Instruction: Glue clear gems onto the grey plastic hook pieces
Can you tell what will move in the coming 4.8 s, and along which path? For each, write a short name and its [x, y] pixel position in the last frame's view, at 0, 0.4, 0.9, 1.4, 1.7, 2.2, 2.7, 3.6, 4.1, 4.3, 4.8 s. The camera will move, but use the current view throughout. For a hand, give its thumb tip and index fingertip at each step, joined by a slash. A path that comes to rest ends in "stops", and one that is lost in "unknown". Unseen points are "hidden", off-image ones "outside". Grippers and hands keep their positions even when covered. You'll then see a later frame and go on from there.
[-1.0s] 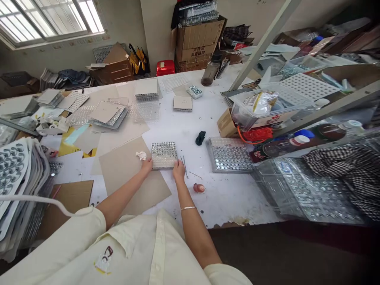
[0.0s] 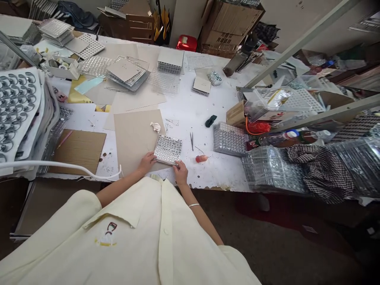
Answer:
left hand: [155, 160]/[156, 158] [155, 160]/[156, 160] [154, 160]/[156, 158] [156, 148]/[156, 143] [159, 148]/[159, 142] [155, 146]/[155, 140] [158, 143]/[160, 139] [165, 147]/[167, 142] stops
right hand: [175, 166]/[175, 162] [175, 166]/[174, 164] [182, 162]/[181, 158] [184, 160]/[182, 152] [182, 161]/[179, 152] [179, 155]/[178, 155] [181, 153]/[181, 155] [172, 145]/[168, 143] [175, 148]/[172, 142] [175, 146]/[171, 140] [176, 150]/[173, 143]

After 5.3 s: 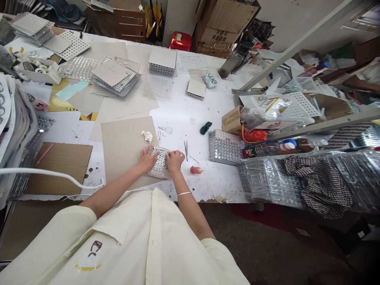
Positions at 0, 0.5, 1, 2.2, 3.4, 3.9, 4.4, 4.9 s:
left hand: [157, 158]/[159, 152] [157, 158]/[159, 152] [156, 158]/[159, 152] [128, 164]/[127, 158] unknown
right hand: [169, 154]/[168, 154] [166, 156]/[163, 155] [162, 158]/[160, 152] [167, 158]/[162, 152] [160, 156]/[155, 150] [156, 148]/[155, 150] [163, 146]/[164, 147] [172, 161]/[168, 158]

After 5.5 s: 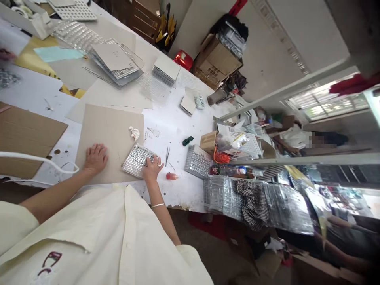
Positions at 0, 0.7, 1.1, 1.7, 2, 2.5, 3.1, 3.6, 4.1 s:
left hand: [109, 156]/[108, 149] [108, 155]/[107, 148] [108, 155]/[107, 147] [107, 154]/[106, 146] [106, 156]/[106, 149] [107, 173]/[111, 163] stops
right hand: [152, 166]/[149, 158] [160, 165]/[158, 156] [160, 168]/[157, 157] [155, 168]/[153, 158] [158, 169]/[156, 159] [159, 171]/[158, 162] [160, 168]/[158, 160] [152, 171]/[150, 172] [152, 173]/[151, 173]

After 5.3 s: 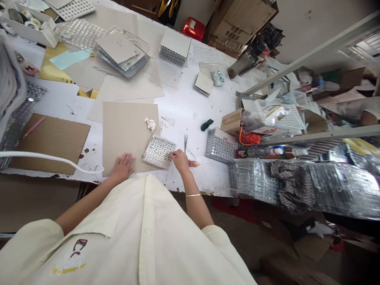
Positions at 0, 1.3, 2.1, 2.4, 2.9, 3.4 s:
left hand: [133, 168]/[134, 158] [134, 169]/[136, 159] [139, 167]/[141, 160] [138, 167]/[140, 160] [138, 169]/[142, 160] [143, 165]/[142, 152]
right hand: [172, 154]/[170, 154] [153, 148]/[152, 150] [141, 158]/[144, 157] [143, 157]/[145, 156] [151, 148]/[150, 149] [177, 163]/[178, 160]

